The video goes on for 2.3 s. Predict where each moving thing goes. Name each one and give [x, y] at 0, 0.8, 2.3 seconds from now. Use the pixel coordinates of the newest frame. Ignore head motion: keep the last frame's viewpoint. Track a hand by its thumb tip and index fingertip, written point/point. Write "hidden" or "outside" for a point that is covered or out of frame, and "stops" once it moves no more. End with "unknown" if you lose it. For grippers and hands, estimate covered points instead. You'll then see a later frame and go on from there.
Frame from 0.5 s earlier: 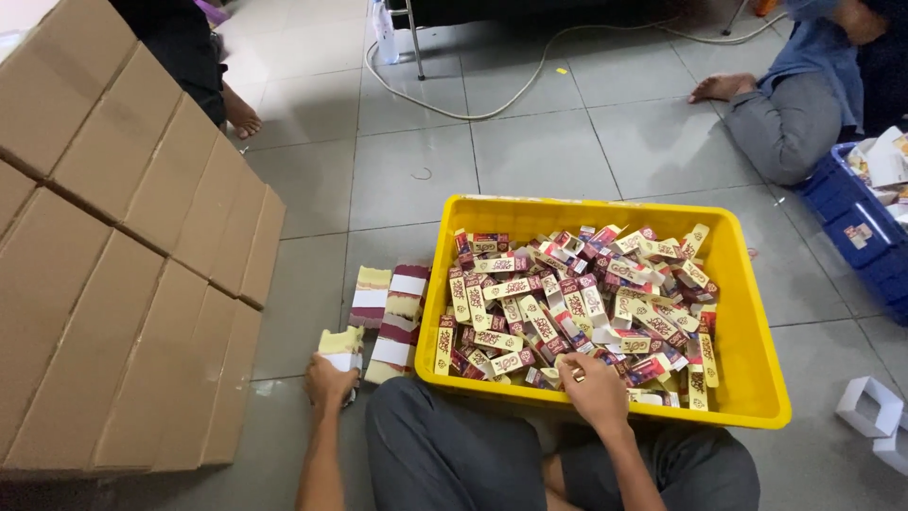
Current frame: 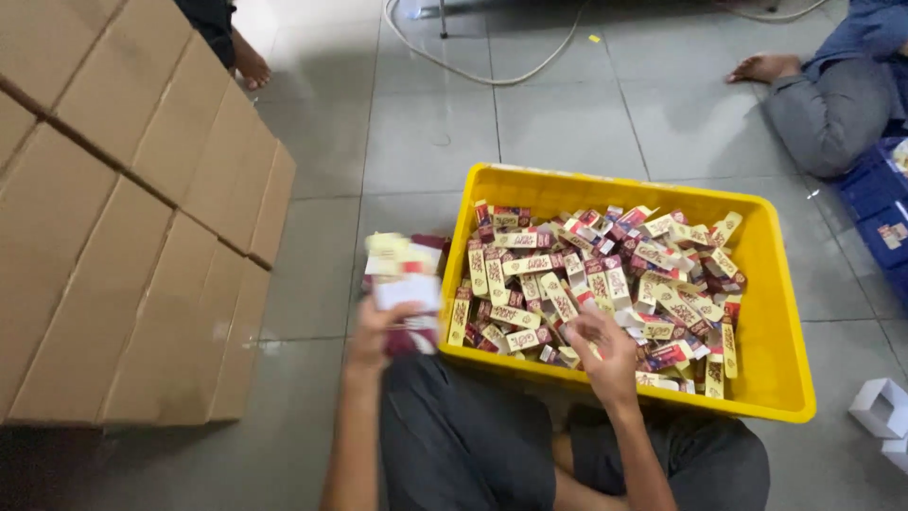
bundle of flat cream and maroon cartons: [404, 291] [626, 424] [749, 478]
white paper band: [406, 294] [625, 424] [693, 497]
left hand: [429, 302]/[408, 289] [658, 450]/[620, 401] outside/[689, 482]
right hand: [565, 333]/[575, 313] [619, 414]/[622, 376] [764, 472]/[771, 459]

